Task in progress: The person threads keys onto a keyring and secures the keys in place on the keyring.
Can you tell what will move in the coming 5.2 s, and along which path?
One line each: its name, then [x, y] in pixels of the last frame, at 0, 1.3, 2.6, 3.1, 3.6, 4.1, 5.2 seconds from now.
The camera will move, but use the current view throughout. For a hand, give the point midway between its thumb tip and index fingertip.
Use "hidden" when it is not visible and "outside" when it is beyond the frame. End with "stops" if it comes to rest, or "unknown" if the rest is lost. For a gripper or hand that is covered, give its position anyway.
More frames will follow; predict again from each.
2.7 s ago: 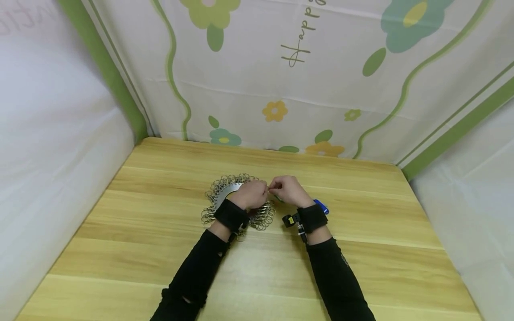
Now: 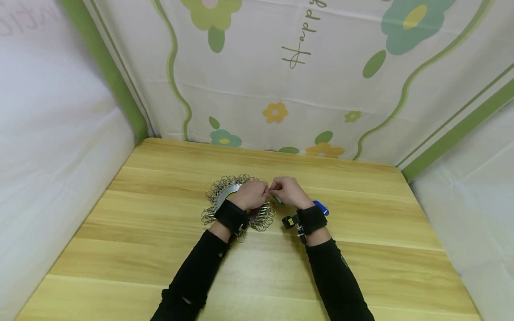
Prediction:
key with blue tag: [321, 208] [321, 208] hidden hidden hidden [320, 207] [314, 200]
right hand: [270, 193] [269, 195] [280, 199] [281, 197] [293, 195] [320, 206] [314, 202]

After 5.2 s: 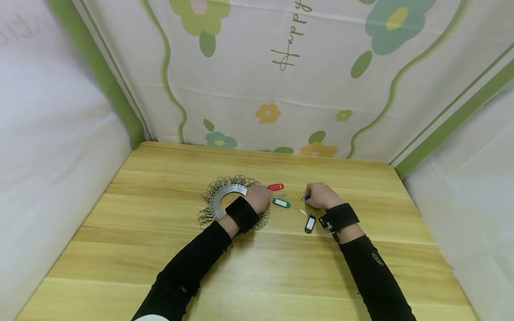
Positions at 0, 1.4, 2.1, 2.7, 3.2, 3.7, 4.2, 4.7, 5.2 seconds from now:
key with blue tag: [308, 198] [303, 193] [290, 195] [282, 201] [280, 203] [278, 204] stops
left hand: [266, 203] [265, 200] [268, 198] [263, 196] [267, 195] [266, 192] [262, 197] stops
right hand: [307, 200] [303, 187] [282, 187] [274, 194] [268, 195] stops

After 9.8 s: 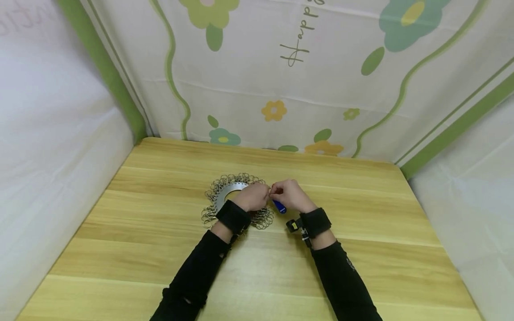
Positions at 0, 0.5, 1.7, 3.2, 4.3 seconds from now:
right hand: [270, 198] [271, 194] [272, 193] [272, 194] [279, 202]

